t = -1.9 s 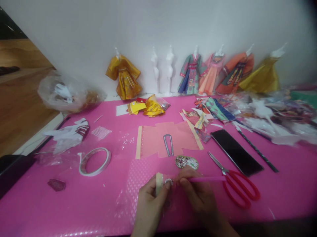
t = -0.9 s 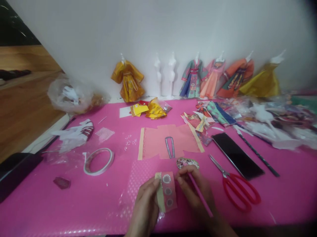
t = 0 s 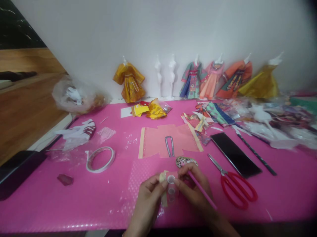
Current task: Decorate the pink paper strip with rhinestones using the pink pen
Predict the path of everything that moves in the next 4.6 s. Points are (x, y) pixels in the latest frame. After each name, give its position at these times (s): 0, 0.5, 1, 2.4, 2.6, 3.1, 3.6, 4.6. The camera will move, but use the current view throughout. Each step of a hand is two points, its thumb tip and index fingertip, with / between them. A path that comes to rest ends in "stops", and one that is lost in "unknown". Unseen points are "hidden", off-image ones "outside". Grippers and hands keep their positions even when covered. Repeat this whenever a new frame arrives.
pink rhinestone picker pen: (200, 188) (201, 190) (208, 195) (229, 210) (229, 210) (224, 205) (227, 204) (229, 204)
pink paper strip with cream edge and circle motifs: (169, 188) (169, 189) (171, 193) (177, 202) (177, 201) (177, 199) (180, 206) (181, 205)
left hand: (170, 181)/(173, 180) (170, 182)/(171, 179) (175, 187)/(174, 185) (187, 209)/(190, 213) (187, 207)/(189, 212) (188, 205)/(190, 210) (192, 202)/(192, 209) (189, 204)/(190, 207)
right hand: (175, 179)/(182, 178) (175, 181)/(182, 179) (180, 185)/(185, 183) (189, 207)/(197, 199) (188, 207)/(197, 198) (188, 204)/(196, 194) (186, 203)/(198, 197) (189, 205)/(200, 198)

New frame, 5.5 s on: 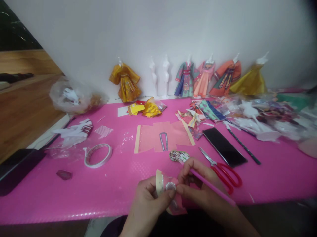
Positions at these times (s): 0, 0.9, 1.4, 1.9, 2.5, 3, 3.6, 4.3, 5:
pink rhinestone picker pen: (209, 184) (210, 184) (214, 187) (201, 202) (205, 203) (207, 200) (206, 199) (209, 197) (217, 192)
left hand: (178, 185)/(179, 193) (178, 191)/(178, 200) (175, 184)/(175, 192) (175, 185)/(174, 195) (179, 186)/(181, 187) (179, 187)/(179, 188) (181, 191)/(179, 194) (182, 193)/(183, 188) (176, 181)/(178, 204)
right hand: (175, 186)/(185, 182) (176, 189)/(185, 181) (186, 181)/(191, 179) (184, 189)/(184, 203) (185, 189)/(190, 204) (184, 188)/(189, 199) (184, 190)/(188, 196) (186, 188)/(194, 196) (192, 181)/(202, 188)

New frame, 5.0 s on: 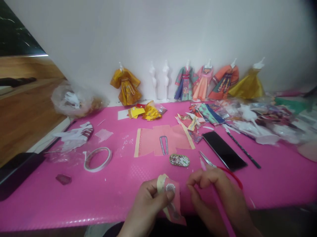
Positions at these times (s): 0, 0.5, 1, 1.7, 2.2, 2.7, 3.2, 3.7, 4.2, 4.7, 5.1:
pink rhinestone picker pen: (217, 197) (238, 198) (257, 199) (202, 187) (215, 176) (202, 153) stops
pink paper strip with cream edge and circle motifs: (171, 197) (162, 180) (154, 168) (156, 167) (156, 168) (160, 171) stops
left hand: (176, 186)/(179, 210) (162, 172)/(164, 175) (155, 159)/(159, 159) (158, 162)/(162, 161) (159, 162)/(162, 161) (161, 166)/(165, 166) (162, 167)/(164, 166) stops

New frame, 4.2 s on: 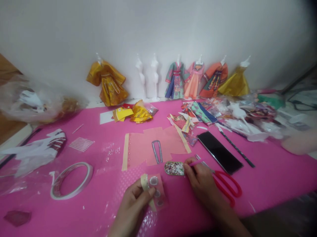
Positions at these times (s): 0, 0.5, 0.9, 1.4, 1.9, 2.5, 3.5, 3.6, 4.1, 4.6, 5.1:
pink rhinestone picker pen: (197, 163) (197, 162) (198, 161) (198, 181) (191, 184) (190, 184) (204, 175) (212, 166) (200, 160) (196, 161) (196, 162)
left hand: (157, 187)/(161, 182) (157, 187)/(160, 182) (157, 187)/(160, 183) (157, 185)/(162, 189) (158, 182)/(162, 194) (159, 183)/(163, 194) (157, 184)/(162, 195) (157, 184)/(162, 194) (159, 184)/(164, 192) stops
right hand: (185, 164)/(184, 170) (185, 164)/(183, 169) (186, 164)/(185, 171) (180, 179)/(177, 185) (174, 183)/(170, 184) (172, 183)/(169, 187) (187, 172)/(184, 178) (193, 165)/(190, 173) (188, 162)/(188, 169) (186, 163)/(185, 169) (185, 164)/(183, 169)

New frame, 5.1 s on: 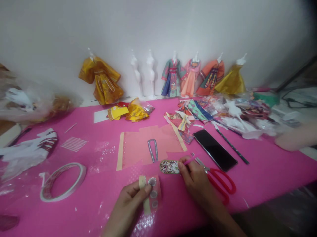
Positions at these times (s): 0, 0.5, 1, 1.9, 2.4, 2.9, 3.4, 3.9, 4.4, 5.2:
pink rhinestone picker pen: (191, 160) (190, 160) (190, 161) (201, 161) (186, 180) (183, 182) (183, 182) (183, 181) (182, 183) (213, 167)
left hand: (154, 183)/(160, 190) (154, 184)/(158, 193) (154, 183)/(159, 193) (156, 187)/(158, 196) (159, 187)/(158, 196) (159, 186)/(157, 199) (159, 185)/(159, 195) (160, 184)/(159, 195) (159, 185)/(158, 199) (158, 186)/(157, 196)
right hand: (181, 162)/(178, 167) (180, 163)/(178, 167) (180, 163)/(178, 167) (187, 161)/(185, 171) (168, 181)/(166, 186) (167, 182)/(164, 187) (167, 181)/(164, 187) (166, 182)/(163, 186) (165, 182)/(162, 189) (198, 159)/(193, 158)

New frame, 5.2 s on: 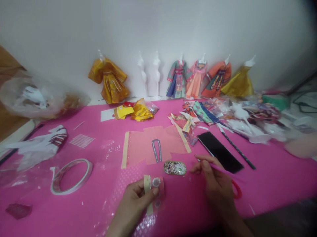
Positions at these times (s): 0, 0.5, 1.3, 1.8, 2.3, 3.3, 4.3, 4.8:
pink rhinestone picker pen: (219, 170) (201, 181) (211, 177) (207, 174) (201, 160) (198, 161) (200, 161) (193, 177)
right hand: (203, 161)/(198, 160) (192, 172)/(185, 169) (192, 165)/(189, 163) (193, 159)/(188, 159) (187, 161)/(186, 170) (185, 162)/(182, 169) (187, 162)/(184, 168) (179, 176)/(174, 185)

